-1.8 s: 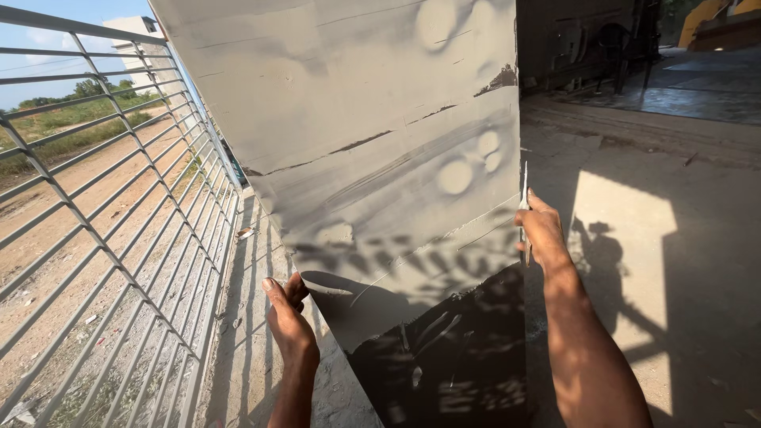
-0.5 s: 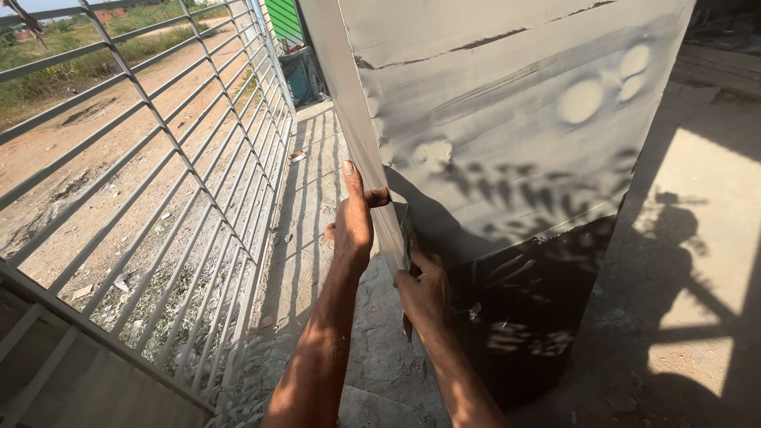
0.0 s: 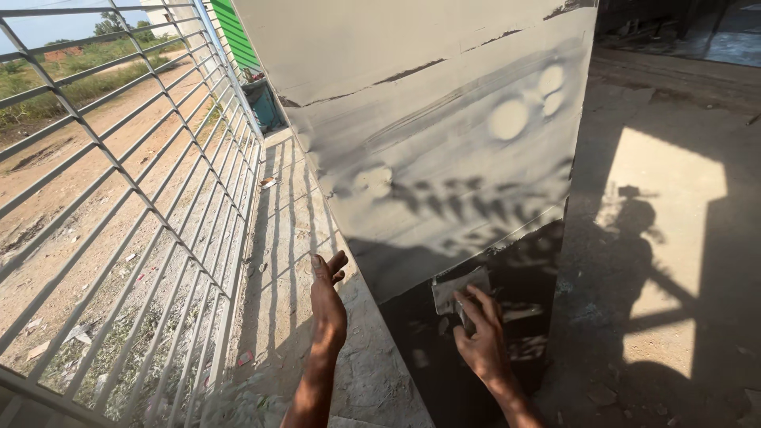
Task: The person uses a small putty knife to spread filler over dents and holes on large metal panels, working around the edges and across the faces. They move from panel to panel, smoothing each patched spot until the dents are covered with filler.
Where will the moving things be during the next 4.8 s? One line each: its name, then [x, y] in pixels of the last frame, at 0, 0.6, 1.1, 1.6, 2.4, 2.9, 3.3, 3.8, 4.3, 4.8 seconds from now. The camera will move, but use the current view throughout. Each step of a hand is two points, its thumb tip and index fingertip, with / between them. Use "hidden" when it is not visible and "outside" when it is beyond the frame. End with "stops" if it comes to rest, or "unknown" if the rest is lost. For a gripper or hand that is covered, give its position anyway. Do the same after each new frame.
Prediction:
putty knife: [461, 297] [524, 268] [579, 253] [562, 239] [430, 303] [382, 328] [468, 352] [597, 204] [535, 246] [435, 296]
left hand: [312, 261]/[340, 252] [333, 269]/[353, 263] [349, 280]/[360, 270] [342, 261]/[365, 265] [330, 269]/[360, 272] [315, 274]/[357, 276] [323, 278]/[360, 267] [326, 273]/[358, 265] [335, 269]/[363, 267] [327, 266]/[365, 265]
right hand: [459, 323]/[455, 286] [513, 265]/[534, 234] [563, 247]/[567, 214] [547, 235]/[565, 206] [394, 297]/[440, 256] [368, 300]/[385, 290] [448, 341]/[453, 321] [577, 210]/[595, 180] [522, 262]/[528, 229] [421, 315]/[430, 280]

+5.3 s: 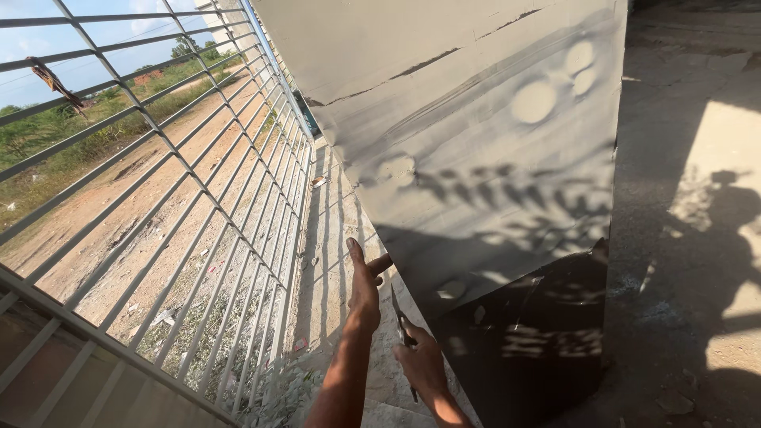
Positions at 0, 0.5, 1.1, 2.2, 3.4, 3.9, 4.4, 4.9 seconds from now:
putty knife: [402, 327] [560, 280] [582, 285] [566, 281] [433, 348] [599, 282] [590, 262] [479, 318]
left hand: [350, 243]/[392, 251] [396, 293]/[413, 290] [396, 294]/[413, 292] [393, 293]/[415, 301] [383, 299]/[412, 305] [388, 306]/[412, 300] [389, 294]/[412, 304] [386, 295]/[416, 301]
right hand: [395, 343]/[404, 312] [553, 299]/[548, 263] [568, 284]/[590, 254] [543, 281]/[562, 247] [420, 340]/[435, 320] [586, 272]/[610, 249] [575, 266]/[584, 240] [470, 328]/[474, 302]

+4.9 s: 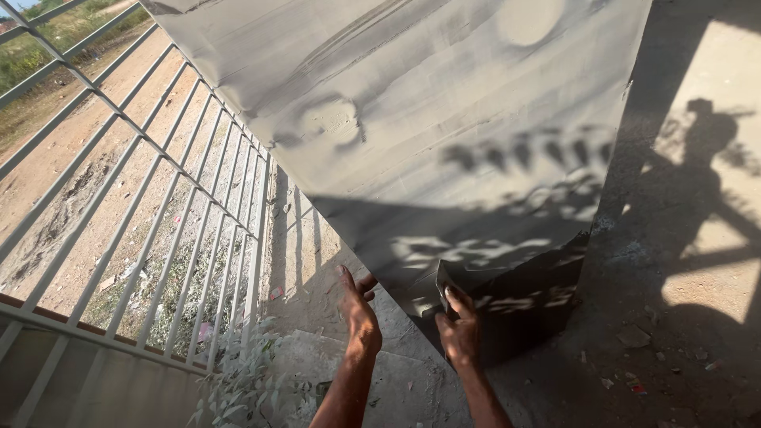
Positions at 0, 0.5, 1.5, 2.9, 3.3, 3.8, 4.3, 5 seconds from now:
putty knife: [444, 291] [391, 346] [542, 267] [583, 260] [586, 240] [530, 263] [457, 297] [493, 328]
left hand: [335, 270]/[375, 270] [324, 272]/[368, 273] [489, 319]/[494, 308] [455, 318]/[423, 323] [454, 318]/[416, 316] [459, 322]/[418, 312] [441, 336]/[430, 317] [438, 336]/[428, 322]
right hand: [433, 303]/[440, 272] [381, 355]/[377, 324] [528, 290]/[528, 277] [578, 264]/[584, 242] [576, 242]/[575, 230] [528, 262]/[531, 252] [437, 302]/[460, 280] [504, 333]/[508, 309]

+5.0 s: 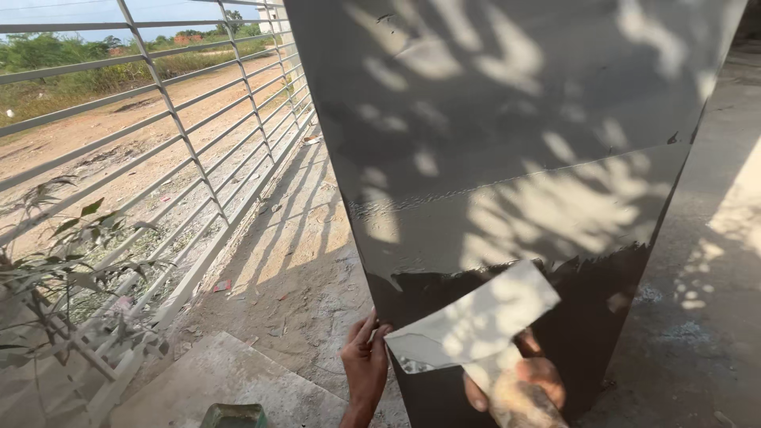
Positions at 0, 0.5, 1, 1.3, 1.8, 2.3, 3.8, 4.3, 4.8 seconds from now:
putty knife: [479, 333] [553, 325] [539, 324] [557, 339] [675, 353] [677, 177] [339, 268] [565, 309] [564, 345]
left hand: [389, 321]/[380, 297] [389, 306]/[365, 301] [388, 300]/[360, 301] [391, 297]/[362, 291] [384, 289]/[369, 282] [339, 269]/[374, 290] [354, 264]/[370, 242] [306, 210]/[363, 223] [307, 206]/[362, 238]
right hand: [495, 340]/[508, 308] [536, 324]/[557, 299] [517, 332]/[543, 304] [541, 334]/[552, 313] [678, 371]/[669, 333] [668, 177]/[664, 162] [338, 273]/[334, 271] [563, 340]/[550, 306] [544, 354]/[550, 319]

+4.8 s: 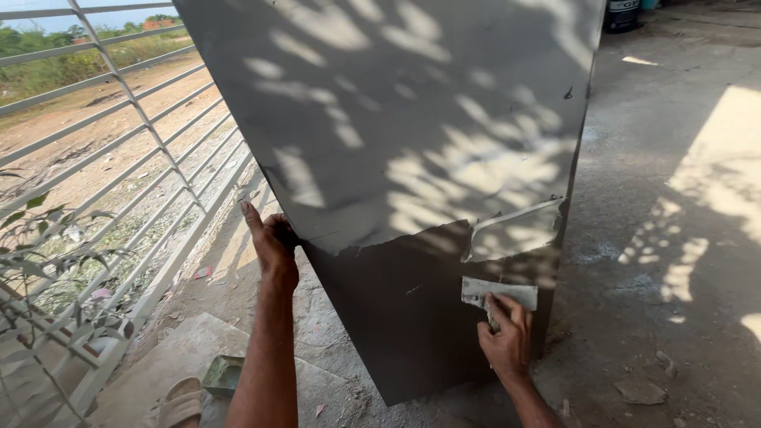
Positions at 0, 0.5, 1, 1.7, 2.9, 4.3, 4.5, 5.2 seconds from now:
putty knife: [498, 298] [553, 244] [468, 259] [327, 290] [560, 219] [389, 362] [504, 330] [537, 269]
left hand: [233, 182]/[296, 210] [248, 189]/[303, 220] [249, 184]/[304, 219] [239, 187]/[310, 224] [242, 216]/[304, 225] [248, 235]/[308, 235] [263, 252]/[310, 250] [264, 248]/[306, 255]
right hand: [482, 308]/[486, 276] [541, 243]/[555, 224] [448, 251]/[474, 221] [278, 273]/[335, 247] [541, 227]/[559, 206] [384, 368]/[384, 336] [494, 336]/[512, 308] [522, 277]/[539, 252]

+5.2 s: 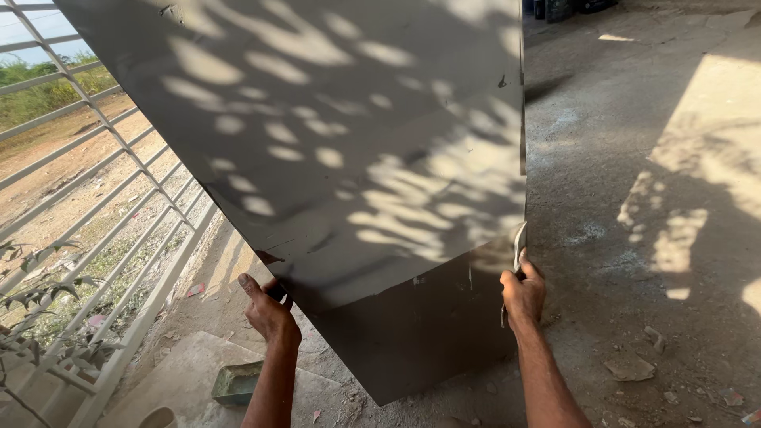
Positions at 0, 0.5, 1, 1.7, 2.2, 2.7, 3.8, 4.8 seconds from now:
putty knife: [517, 259] [467, 284] [383, 314] [309, 337] [473, 350] [528, 253] [365, 393] [509, 329]
left hand: [229, 266]/[278, 268] [238, 261]/[283, 268] [237, 276]/[292, 280] [242, 273]/[301, 274] [251, 292]/[285, 277] [251, 291]/[288, 278] [252, 310]/[293, 294] [307, 356]/[322, 343]
right hand: [502, 269]/[518, 241] [444, 285]/[466, 267] [356, 315]/[389, 290] [288, 325]/[324, 317] [457, 353]/[485, 337] [519, 250]/[532, 226] [360, 414]/[362, 385] [491, 349]/[512, 323]

